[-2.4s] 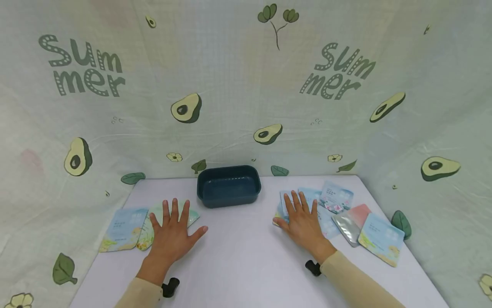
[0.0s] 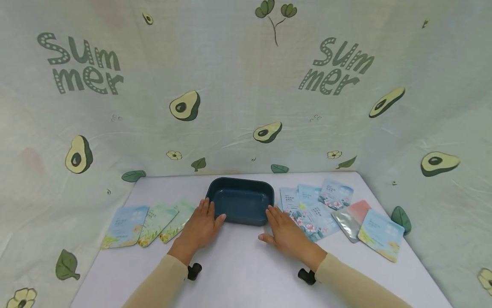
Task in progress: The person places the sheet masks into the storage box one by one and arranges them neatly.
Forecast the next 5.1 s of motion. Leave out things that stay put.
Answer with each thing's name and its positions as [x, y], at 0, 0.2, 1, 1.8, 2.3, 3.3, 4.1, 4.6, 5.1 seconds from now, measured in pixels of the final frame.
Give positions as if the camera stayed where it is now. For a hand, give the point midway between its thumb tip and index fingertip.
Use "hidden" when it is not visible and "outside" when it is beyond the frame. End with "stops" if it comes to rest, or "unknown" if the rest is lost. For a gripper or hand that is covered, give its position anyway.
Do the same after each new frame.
dark teal storage box: [240, 200] [241, 206] [232, 205] [236, 222] stops
blue sheet mask with pink flowers: [317, 221] [317, 221] [317, 221] [317, 221] [317, 221] [296, 215] [291, 222] stops
left hand: [218, 212] [216, 206] [247, 226] [220, 229] stops
right hand: [264, 226] [256, 246] [257, 208] [253, 233] [250, 230] [292, 225] [294, 213] stops

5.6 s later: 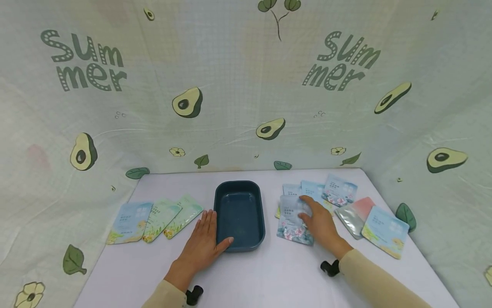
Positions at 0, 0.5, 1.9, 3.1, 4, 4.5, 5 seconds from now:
blue sheet mask with pink flowers: [296, 220] [293, 217] [244, 208] [241, 219] stops
blue and yellow sheet mask: [314, 193] [314, 193] [314, 193] [314, 193] [311, 197] [295, 205] [295, 210]
left hand: [222, 228] [226, 235] stops
right hand: [302, 208] [302, 211] [252, 196] [254, 197] [303, 207] [291, 223] [300, 213]

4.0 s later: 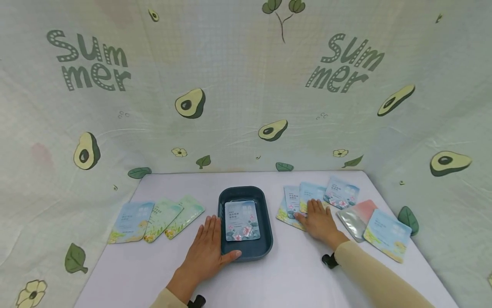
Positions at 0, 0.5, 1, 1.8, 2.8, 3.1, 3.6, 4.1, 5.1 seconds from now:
blue and yellow sheet mask: [314, 198] [297, 206] [297, 212] [300, 215] [300, 211] [300, 210] [303, 212] [299, 211] [282, 197]
right hand: [305, 209] [293, 225] [301, 215] [299, 210] [306, 202] [305, 200] [307, 202] [307, 205] [292, 188]

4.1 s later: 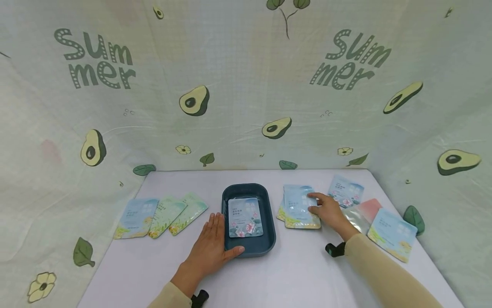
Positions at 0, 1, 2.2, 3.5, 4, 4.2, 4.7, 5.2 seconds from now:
blue and yellow sheet mask: [302, 209] [285, 195] [244, 213] [245, 217] stops
blue sheet mask with pink flowers: [292, 193] [292, 193] [292, 193] [302, 203] [305, 209] [307, 211] stops
right hand: [311, 203] [296, 187] [251, 204] [297, 214] [307, 228] [311, 230] [307, 206] [307, 207]

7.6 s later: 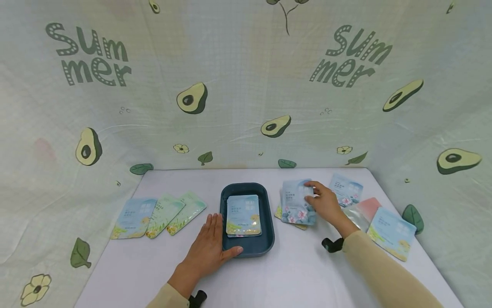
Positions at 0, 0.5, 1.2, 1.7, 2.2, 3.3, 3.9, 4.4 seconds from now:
blue sheet mask with pink flowers: [298, 202] [294, 195] [259, 199] [244, 209] [243, 211] [248, 217] stops
blue and yellow sheet mask: [281, 213] [281, 213] [281, 213] [281, 213] [281, 213] [297, 205] [302, 211] [303, 211]
right hand: [308, 192] [307, 185] [268, 189] [249, 198] [248, 201] [292, 207] [297, 212] [301, 209]

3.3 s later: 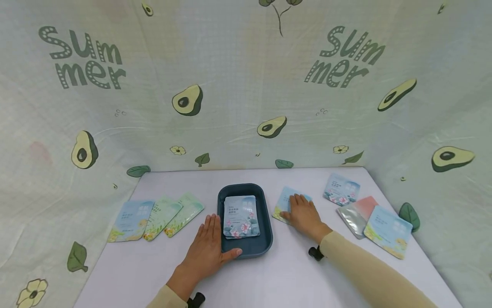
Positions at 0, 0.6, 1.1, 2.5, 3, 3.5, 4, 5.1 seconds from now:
blue and yellow sheet mask: [291, 206] [296, 212] [297, 212] [295, 202] [296, 190] [264, 197] [242, 207] [235, 210]
right hand: [289, 207] [294, 211] [298, 209] [301, 191] [309, 178] [277, 183] [253, 193] [251, 194]

